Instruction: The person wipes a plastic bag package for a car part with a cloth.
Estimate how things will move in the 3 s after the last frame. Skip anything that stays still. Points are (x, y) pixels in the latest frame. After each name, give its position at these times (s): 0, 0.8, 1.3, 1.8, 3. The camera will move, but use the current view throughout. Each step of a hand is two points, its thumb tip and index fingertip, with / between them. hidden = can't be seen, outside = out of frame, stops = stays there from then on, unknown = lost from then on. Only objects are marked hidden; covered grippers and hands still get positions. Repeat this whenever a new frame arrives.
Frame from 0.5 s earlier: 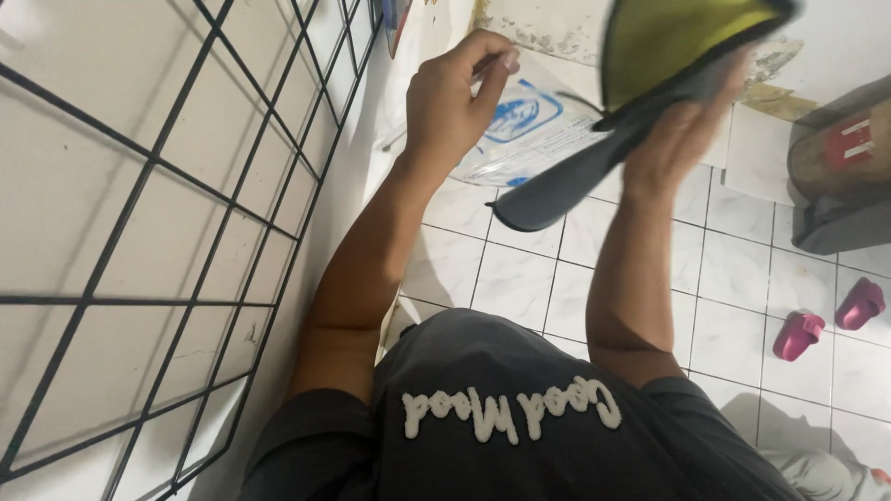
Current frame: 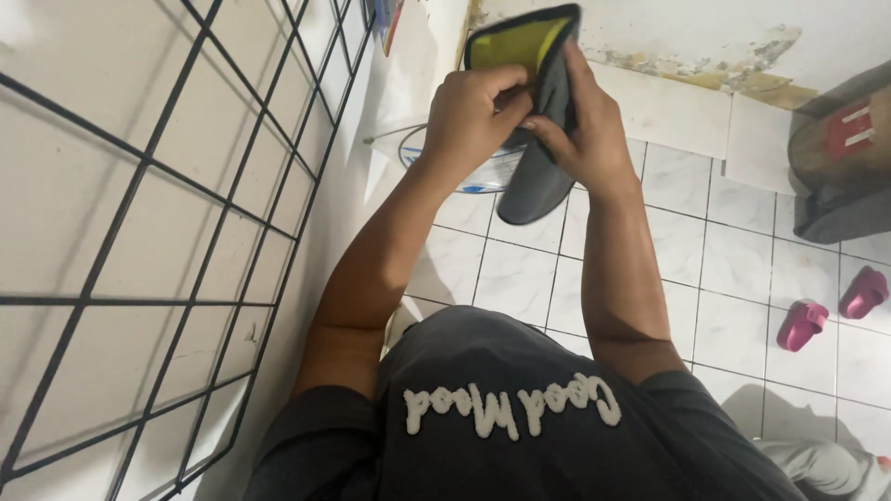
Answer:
grey cloth pouch with yellow lining: (540, 111) (603, 141) (499, 113) (544, 156) (561, 153)
clear plastic bag with blue print: (466, 167) (487, 145) (479, 149) (472, 154) (500, 158)
left hand: (529, 93)/(530, 84) (465, 49)/(469, 48) (502, 97)/(513, 80) (483, 89)/(489, 83) (519, 133)/(512, 123)
right hand: (523, 123)/(571, 37) (632, 94)/(664, 65) (512, 131)/(533, 60) (551, 126)/(556, 81) (594, 143)/(591, 113)

